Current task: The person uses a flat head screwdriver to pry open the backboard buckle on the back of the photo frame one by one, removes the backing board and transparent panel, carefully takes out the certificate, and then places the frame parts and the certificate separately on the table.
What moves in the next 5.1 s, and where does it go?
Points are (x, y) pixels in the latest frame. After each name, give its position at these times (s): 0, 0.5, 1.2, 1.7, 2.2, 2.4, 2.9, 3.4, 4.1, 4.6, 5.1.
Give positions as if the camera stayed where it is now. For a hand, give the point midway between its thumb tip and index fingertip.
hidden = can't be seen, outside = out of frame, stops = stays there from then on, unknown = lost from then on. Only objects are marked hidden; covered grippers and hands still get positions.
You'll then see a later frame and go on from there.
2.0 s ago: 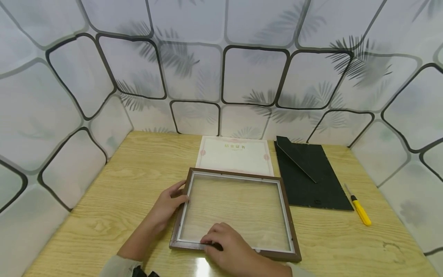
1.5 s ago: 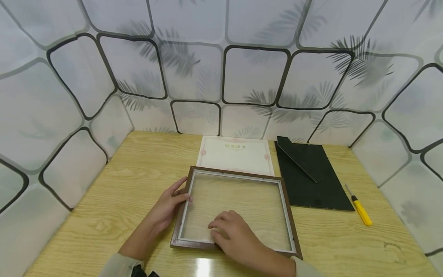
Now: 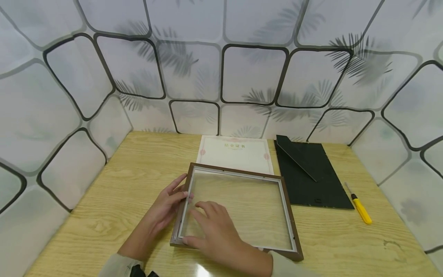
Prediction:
transparent plastic panel: (236, 209) (236, 209) (237, 211) (238, 212) (238, 212) (239, 211) (240, 210) (249, 204) (278, 183) (295, 175) (305, 175)
right hand: (186, 224) (185, 224) (187, 222) (191, 215) (196, 206) (198, 204) (205, 204) (227, 186) (302, 160) (342, 151) (358, 146)

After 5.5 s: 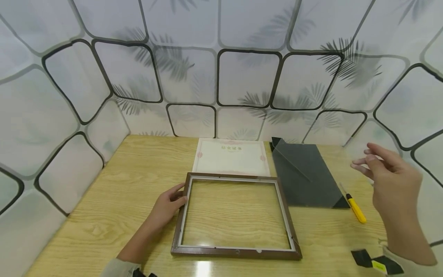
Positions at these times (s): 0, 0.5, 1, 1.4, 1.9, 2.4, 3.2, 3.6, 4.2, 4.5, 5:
transparent plastic panel: (309, 175) (312, 177) (295, 182) (283, 191) (282, 199) (282, 203) (283, 204) (284, 199) (270, 166) (254, 155) (234, 153)
right hand: (365, 147) (375, 152) (347, 174) (337, 184) (334, 191) (333, 197) (335, 196) (338, 192) (322, 172) (300, 163) (277, 154)

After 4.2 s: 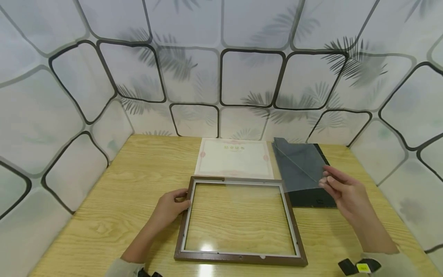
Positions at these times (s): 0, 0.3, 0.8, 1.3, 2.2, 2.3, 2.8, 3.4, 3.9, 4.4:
transparent plastic panel: (273, 166) (257, 155) (237, 153) (216, 153) (178, 156) (175, 157) (165, 156) (160, 156) stops
right hand: (325, 172) (303, 163) (280, 154) (252, 150) (211, 157) (209, 158) (198, 159) (192, 161) (191, 161) (190, 164)

